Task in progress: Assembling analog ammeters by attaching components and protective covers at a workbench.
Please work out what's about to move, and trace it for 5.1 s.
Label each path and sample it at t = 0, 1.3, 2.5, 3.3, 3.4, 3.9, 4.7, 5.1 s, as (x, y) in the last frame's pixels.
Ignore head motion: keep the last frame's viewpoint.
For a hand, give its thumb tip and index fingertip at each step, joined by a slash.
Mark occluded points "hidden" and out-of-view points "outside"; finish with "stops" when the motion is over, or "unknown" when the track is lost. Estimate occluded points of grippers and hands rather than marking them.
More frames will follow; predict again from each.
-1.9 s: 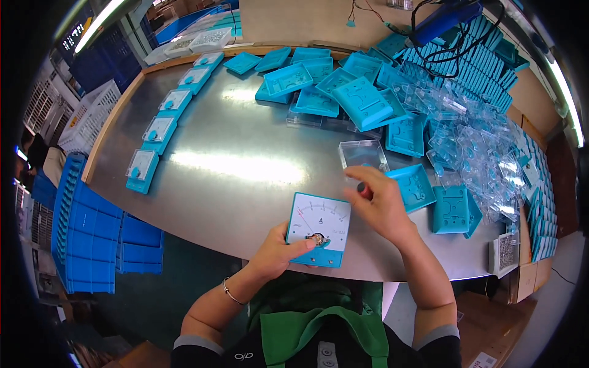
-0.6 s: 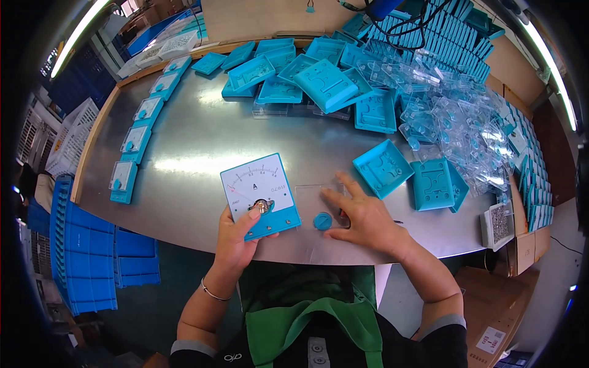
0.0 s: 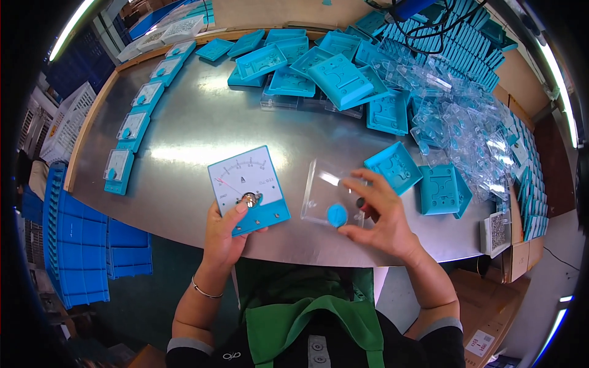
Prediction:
teal ammeter with white dial: (248, 190) (329, 223) (322, 223) (328, 226) (329, 228) (338, 237) (341, 239) (337, 236)
red-handled screwdriver: (364, 205) (361, 211) (365, 228) hidden hidden hidden hidden hidden
clear cover with teal knob: (333, 195) (333, 211) (322, 215) (329, 217) (330, 219) (339, 228) (343, 231) (339, 227)
left hand: (245, 205)/(248, 191) (289, 209)/(323, 215) (313, 243)/(319, 218) (309, 242)/(325, 221) (308, 242)/(325, 223) (316, 248)/(334, 233) (322, 251)/(336, 231) (318, 248)/(334, 229)
right hand: (345, 230)/(346, 186) (342, 237)/(338, 202) (337, 248)/(360, 187) (333, 247)/(327, 240) (332, 247)/(327, 240) (341, 243)/(332, 221) (339, 254)/(338, 243) (333, 260)/(334, 246)

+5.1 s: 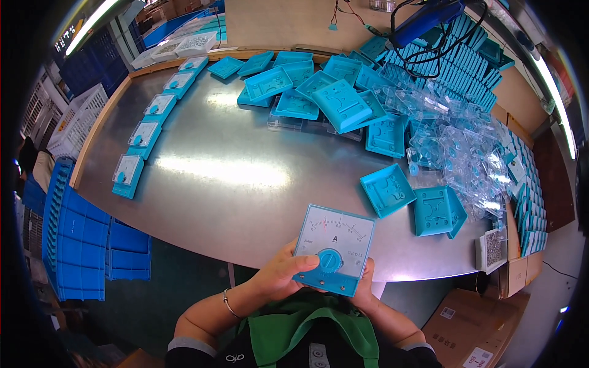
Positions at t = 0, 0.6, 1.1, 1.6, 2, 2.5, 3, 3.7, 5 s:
teal ammeter with white dial: (333, 250) (330, 246) (307, 196) (271, 225) (261, 232) (288, 222) (285, 225) (206, 142) (208, 80)
red-handled screwdriver: hidden hidden (351, 230) (391, 198) (386, 237) (339, 256) (314, 217) (288, 174) hidden
clear cover with teal knob: (335, 241) (332, 236) (293, 200) (249, 215) (236, 224) (275, 217) (270, 224) (205, 134) (207, 76)
teal plastic back case: (387, 190) (387, 190) (387, 190) (346, 210) (334, 215) (308, 230) (297, 226) (217, 155) (211, 86)
left hand: (314, 259)/(330, 243) (312, 256)/(328, 240) (317, 222)/(277, 168) (258, 227)/(258, 176) (254, 241)/(252, 184) (297, 254)/(277, 180) (300, 255)/(278, 187) (209, 162)/(216, 144) (199, 93)/(204, 74)
right hand: (328, 273)/(330, 260) (327, 270)/(328, 257) (315, 238)/(331, 233) (367, 200)/(367, 193) (338, 238)/(347, 202) (311, 278)/(327, 218) (301, 267)/(319, 214) (262, 158)/(261, 158) (256, 161)/(251, 150)

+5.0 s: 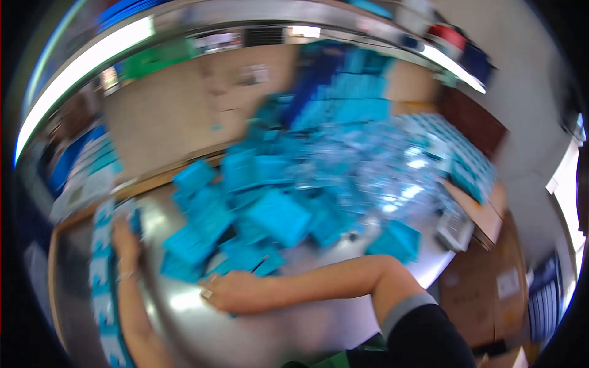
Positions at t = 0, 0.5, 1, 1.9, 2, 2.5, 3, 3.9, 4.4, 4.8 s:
red-handled screwdriver: hidden hidden hidden (356, 324) (354, 327) (356, 327) (367, 331) (312, 306) (334, 275) (318, 301)
teal ammeter with white dial: hidden (463, 171) (461, 166) (312, 325) (305, 338) (316, 343) (332, 342) (328, 350) (268, 353) (274, 352)
clear cover with teal knob: hidden hidden hidden (277, 278) (277, 278) (277, 278) (277, 278) (277, 278) (298, 297) (325, 309)
left hand: (127, 235)/(123, 213) (153, 290)/(147, 276) (211, 329)/(201, 313) (305, 328)/(313, 310) (294, 341)/(302, 321) (314, 347)/(311, 335) (327, 346)/(323, 334) (332, 357)/(325, 344) (278, 358)/(269, 348) (278, 356)/(266, 344)
right hand: (222, 300)/(211, 292) (457, 190)/(459, 188) (459, 175)/(462, 175) (343, 334)/(333, 324) (345, 337)/(333, 326) (367, 323)/(354, 308) (369, 333)/(361, 322) (304, 330)/(288, 298) (325, 287)/(318, 282) (316, 314)/(307, 303)

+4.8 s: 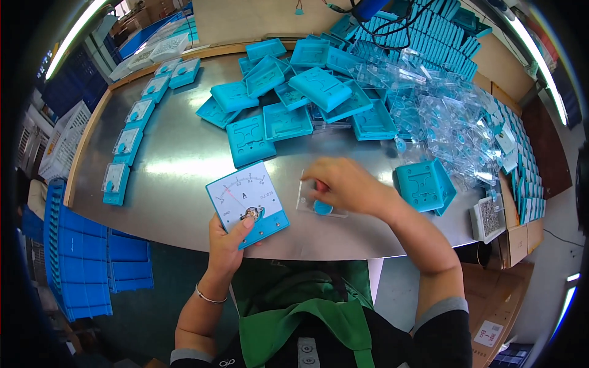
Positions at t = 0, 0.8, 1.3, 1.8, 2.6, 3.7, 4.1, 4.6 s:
red-handled screwdriver: (322, 186) (343, 205) (348, 201) (329, 201) (299, 204) (217, 242) (271, 237) (335, 227)
teal ammeter with white dial: (247, 204) (244, 207) (244, 210) (283, 224) (272, 223) (198, 251) (237, 227) (288, 218)
clear cover with teal knob: (324, 195) (317, 192) (323, 193) (293, 203) (264, 213) (188, 249) (227, 222) (285, 211)
left hand: (251, 218)/(248, 204) (245, 220)/(244, 209) (243, 221)/(243, 209) (248, 217)/(274, 214) (241, 216)/(277, 215) (200, 265)/(213, 240) (231, 256)/(241, 235) (274, 239)/(286, 221)
right hand: (314, 198)/(310, 183) (330, 216)/(327, 181) (339, 215)/(332, 180) (315, 225)/(306, 187) (294, 230)/(278, 200) (224, 254)/(180, 233) (267, 235)/(265, 221) (329, 208)/(316, 213)

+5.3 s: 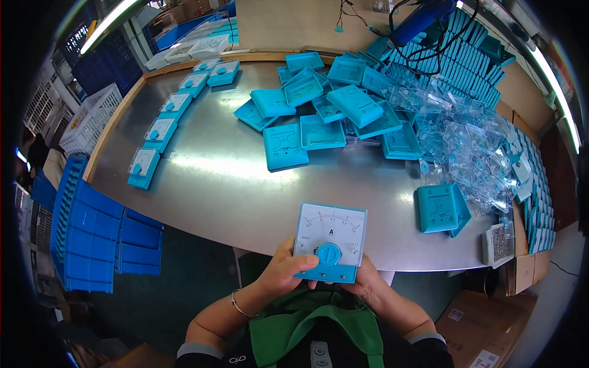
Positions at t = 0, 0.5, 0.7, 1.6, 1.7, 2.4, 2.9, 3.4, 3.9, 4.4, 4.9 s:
red-handled screwdriver: hidden hidden hidden (351, 230) (326, 220) (367, 216) (355, 247) (320, 241) (378, 237) hidden hidden
teal ammeter with white dial: (329, 243) (331, 247) (330, 248) (300, 209) (278, 198) (263, 221) (280, 223) (274, 223) (211, 124) (208, 93) (210, 94)
clear cover with teal knob: (331, 235) (333, 239) (332, 240) (298, 204) (268, 202) (242, 216) (263, 223) (259, 224) (213, 118) (207, 90) (210, 89)
teal plastic back case: (285, 147) (285, 147) (285, 147) (285, 147) (285, 147) (321, 199) (316, 223) (288, 220) (213, 134) (211, 118) (209, 102)
left hand: (315, 258)/(325, 245) (317, 264)/(325, 247) (315, 265)/(325, 248) (291, 231)/(272, 194) (286, 219)/(250, 176) (260, 234)/(258, 184) (291, 254)/(273, 191) (294, 253)/(270, 191) (224, 127)/(217, 112) (209, 96)/(202, 80) (218, 163)/(219, 143)
right hand: (334, 246)/(321, 243) (336, 246)/(316, 249) (335, 245)/(314, 248) (322, 235)/(327, 221) (294, 233)/(297, 209) (332, 222)/(333, 188) (328, 259)/(332, 209) (299, 261)/(309, 208) (360, 242)/(359, 214) (499, 226)/(502, 223) (521, 195)/(520, 201)

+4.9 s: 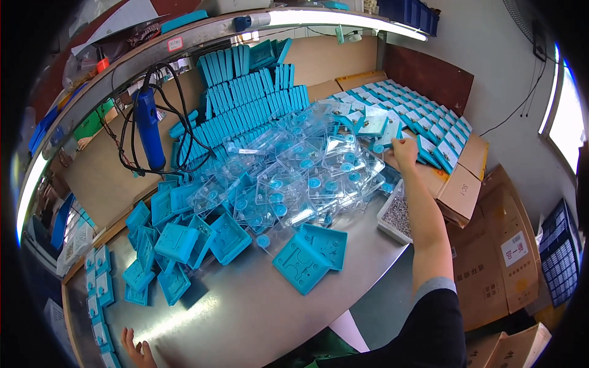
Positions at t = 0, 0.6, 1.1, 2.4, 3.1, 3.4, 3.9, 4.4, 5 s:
red-handled screwdriver: hidden (278, 285) (216, 340) (246, 320) (262, 277) (267, 273) (279, 264) (276, 317) (272, 326)
teal ammeter with white dial: (393, 132) (237, 327) (211, 358) (220, 356) (196, 357) (199, 362) (212, 312) (190, 352) (191, 354)
teal plastic back case: hidden hidden (210, 255) (210, 255) (214, 270) (187, 303) stops
clear cover with teal knob: hidden hidden hidden hidden hidden (254, 223) (255, 272) (250, 322) (245, 326)
left hand: (143, 344)/(131, 330) (236, 349)/(243, 317) (228, 357)/(230, 346) (245, 363)/(242, 353) (220, 364)/(216, 352) outside/(214, 355) (224, 314)/(225, 303) (203, 357)/(202, 347) (207, 360)/(205, 349)
right hand: (393, 141)/(397, 145) (251, 285)/(250, 287) (210, 330)/(207, 320) (229, 301)/(230, 300) (238, 285)/(231, 280) (259, 253)/(263, 249) (263, 274)/(270, 277) (275, 327)/(260, 315) (265, 337)/(247, 322)

